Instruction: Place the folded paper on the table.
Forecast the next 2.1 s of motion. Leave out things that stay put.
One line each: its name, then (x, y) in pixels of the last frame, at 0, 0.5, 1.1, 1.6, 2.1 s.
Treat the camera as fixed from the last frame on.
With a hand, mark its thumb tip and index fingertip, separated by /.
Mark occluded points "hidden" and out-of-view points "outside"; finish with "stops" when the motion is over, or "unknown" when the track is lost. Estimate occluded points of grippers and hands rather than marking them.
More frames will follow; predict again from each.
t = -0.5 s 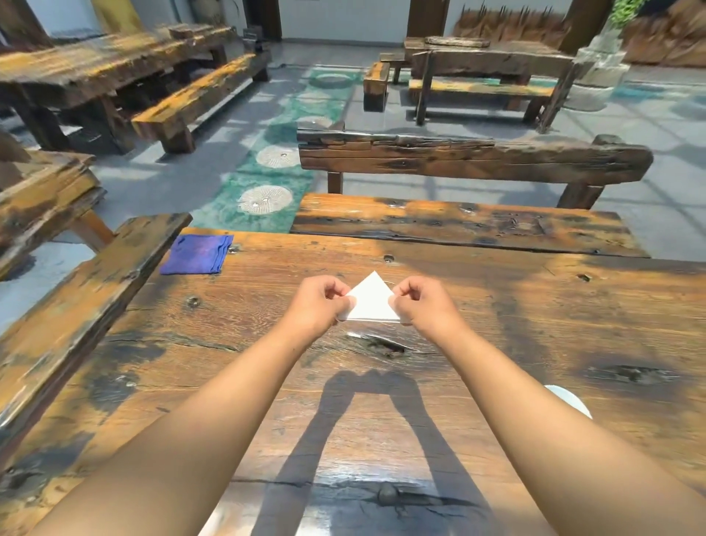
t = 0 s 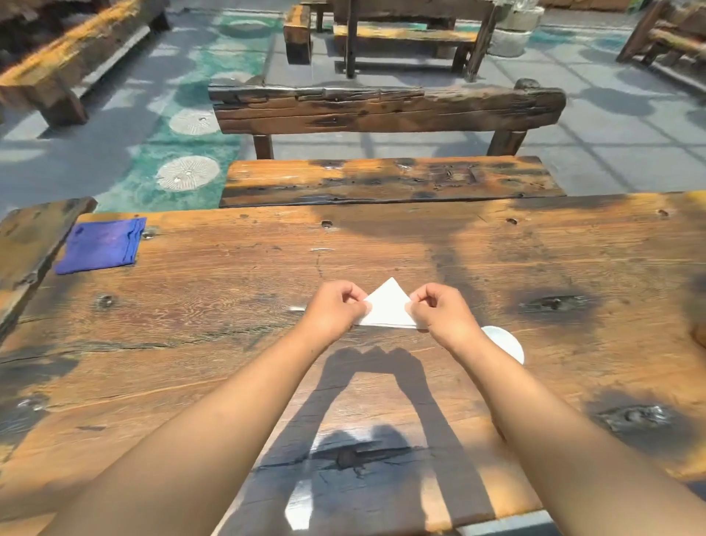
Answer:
white folded paper triangle: (389, 307) (461, 359) (441, 393) stops
left hand: (366, 308)/(366, 308) (441, 363)/(445, 362) (427, 392)/(424, 393) (423, 392)/(421, 393) (419, 392)/(419, 396)
right hand: (410, 308)/(411, 310) (482, 363)/(481, 365) (458, 389)/(457, 390) stops

